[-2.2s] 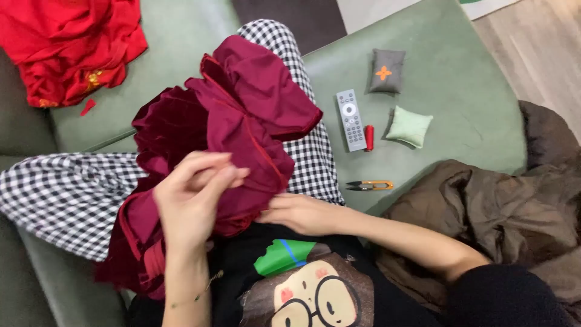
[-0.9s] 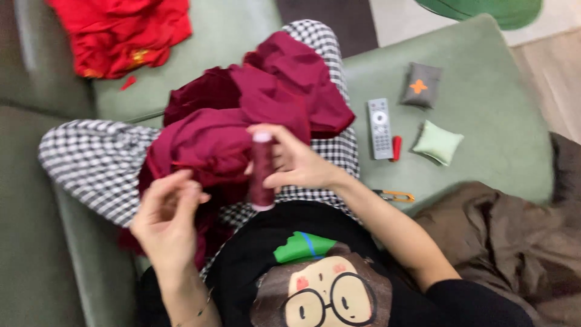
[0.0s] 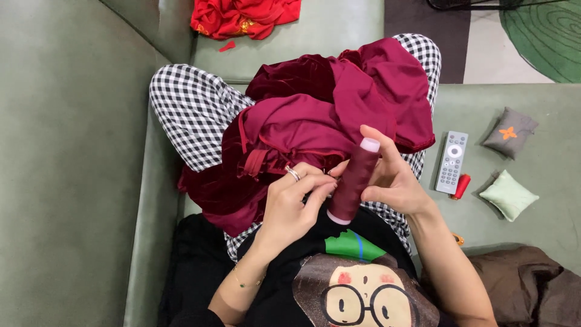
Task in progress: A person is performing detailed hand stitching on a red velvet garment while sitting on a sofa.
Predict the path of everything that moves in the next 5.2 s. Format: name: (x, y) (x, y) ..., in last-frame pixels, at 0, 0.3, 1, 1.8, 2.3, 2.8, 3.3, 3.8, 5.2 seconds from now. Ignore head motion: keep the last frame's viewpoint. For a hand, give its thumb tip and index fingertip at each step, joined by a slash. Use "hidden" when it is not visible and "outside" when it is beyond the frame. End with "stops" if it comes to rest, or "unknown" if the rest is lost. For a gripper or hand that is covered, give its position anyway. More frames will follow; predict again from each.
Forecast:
burgundy thread spool: (354, 182) (298, 195) stops
sewing needle: hidden hidden (312, 191) hidden hidden hidden hidden hidden (216, 134)
left hand: (333, 184)/(337, 182) (323, 177)/(326, 178) (303, 192)/(310, 183) (342, 221)/(338, 216) (340, 217)/(339, 213) (342, 218)/(339, 214) (342, 218)/(340, 215) (340, 218)/(340, 218) (190, 124)/(204, 134)
right hand: (359, 199)/(366, 124) (338, 212)/(336, 148) (342, 201)/(345, 199) (348, 222)/(350, 218) (337, 225)/(346, 220) (338, 224)/(346, 221) (339, 226)/(347, 223) (340, 226)/(346, 222) (320, 183)/(321, 189)

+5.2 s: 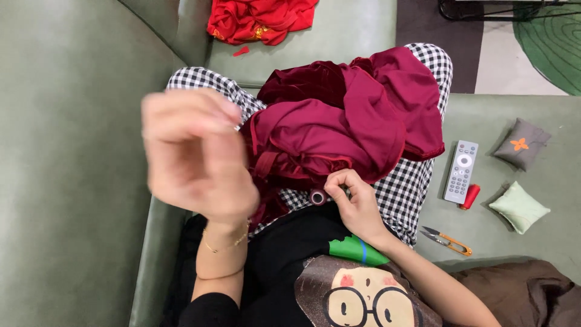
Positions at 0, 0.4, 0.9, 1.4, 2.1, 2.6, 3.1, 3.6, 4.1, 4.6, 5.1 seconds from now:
burgundy velvet garment: (322, 132) (322, 132) (322, 132) (322, 132) (322, 132) (322, 132) (322, 130) (351, 129) (339, 116) (329, 114) (309, 123)
orange thread snips: (448, 242) (448, 242) (426, 227) (381, 215) (344, 195) (452, 233) stops
sewing needle: (236, 128) (175, 78) (93, 51) hidden hidden hidden hidden hidden hidden hidden hidden
left hand: (213, 118)/(225, 128) (186, 77)/(172, 98) (156, 39)/(138, 50) (88, 25)/(51, 11) (205, 98)/(184, 109) (419, 278)/(422, 266) (390, 85)/(383, 68) (380, 86)/(390, 74) (371, 141)/(391, 144) (347, 161)/(367, 171) (369, 176)/(367, 172)
right hand: (328, 185)/(329, 190) (413, 210)/(418, 206) (424, 225)/(430, 227) (381, 220)/(389, 210) (343, 203)/(348, 195) (435, 278)/(420, 260) outside (550, 165)/(547, 164) (486, 159)/(482, 161) (426, 204)/(409, 195) (391, 178)/(398, 165)

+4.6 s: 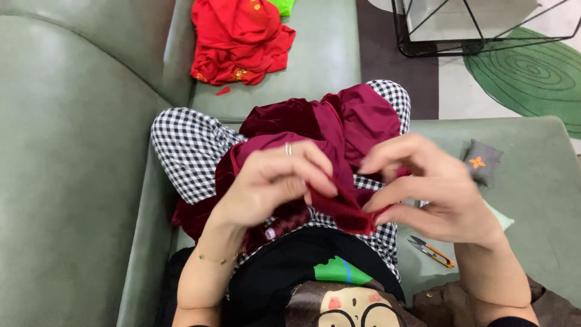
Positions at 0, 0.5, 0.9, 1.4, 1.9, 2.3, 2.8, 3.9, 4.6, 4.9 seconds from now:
burgundy velvet garment: (295, 145) (272, 154) (280, 157) (279, 152) (278, 151) (279, 148) (279, 147) (310, 142) (312, 149) (303, 152)
left hand: (309, 184)/(329, 191) (333, 196)/(331, 193) (323, 199)/(333, 196) (348, 200)/(335, 178) (336, 175)/(338, 172) (335, 173)/(341, 178) (344, 184)/(342, 175) (354, 216)/(354, 206) (342, 184)/(340, 184) (339, 186)/(341, 188)
right hand: (377, 216)/(365, 210) (354, 197)/(357, 186) (357, 206)/(353, 193) (354, 184)/(346, 179) (359, 171)/(355, 172) (356, 166)/(353, 175) (352, 171)/(348, 176) (382, 169)/(388, 180) (493, 177)/(495, 175) (502, 191)/(484, 180)

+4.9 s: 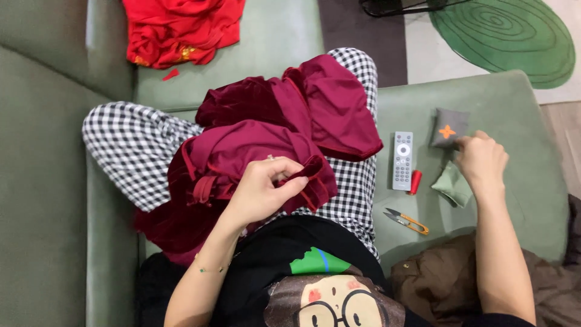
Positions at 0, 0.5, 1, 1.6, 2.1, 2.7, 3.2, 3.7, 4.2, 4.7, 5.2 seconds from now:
sewing needle: hidden (317, 180) (313, 185) (308, 191) (320, 186) (332, 182) (343, 196) hidden hidden hidden hidden
left hand: (304, 180)/(307, 182) (298, 187)/(300, 181) (304, 191)/(297, 186) (298, 204)/(300, 194) (299, 201)/(302, 193) (296, 176)/(296, 179) (293, 193)/(300, 201) (308, 202)/(295, 187) (320, 214)/(318, 207) (322, 220)/(321, 216) (320, 210)/(314, 209)
right hand: (471, 156)/(454, 146) (340, 167)/(328, 173) (314, 171)/(308, 180) (312, 186)/(310, 186) (318, 196)/(320, 194) (344, 179)/(356, 182) (368, 193)/(377, 191) (364, 198)/(380, 204) (345, 201)/(357, 209) (345, 210)/(352, 209) (317, 219)/(321, 190)

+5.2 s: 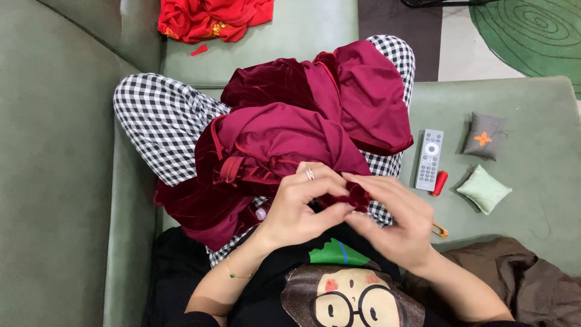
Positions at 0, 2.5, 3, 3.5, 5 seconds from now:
left hand: (353, 202)/(347, 200) (309, 185)/(293, 199) (309, 187)/(291, 197) (307, 191)/(287, 193) (336, 187)/(334, 187)

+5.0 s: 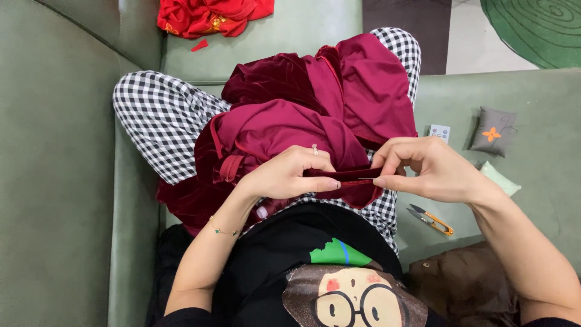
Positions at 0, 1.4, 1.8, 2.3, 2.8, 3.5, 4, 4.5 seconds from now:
sewing needle: (365, 180) (369, 194) (369, 194) hidden hidden hidden hidden hidden
left hand: (336, 186)/(335, 186) (346, 206)/(340, 197) (353, 208)/(351, 198) (354, 205)/(355, 203) (357, 196)/(352, 196) (336, 205)/(338, 169) (343, 201)/(333, 162) (340, 199)/(335, 159)
right hand: (377, 183)/(384, 186) (389, 200)/(405, 198) (384, 203)/(400, 205) (379, 209)/(390, 209) (355, 212)/(357, 184) (386, 302)/(397, 295) unknown

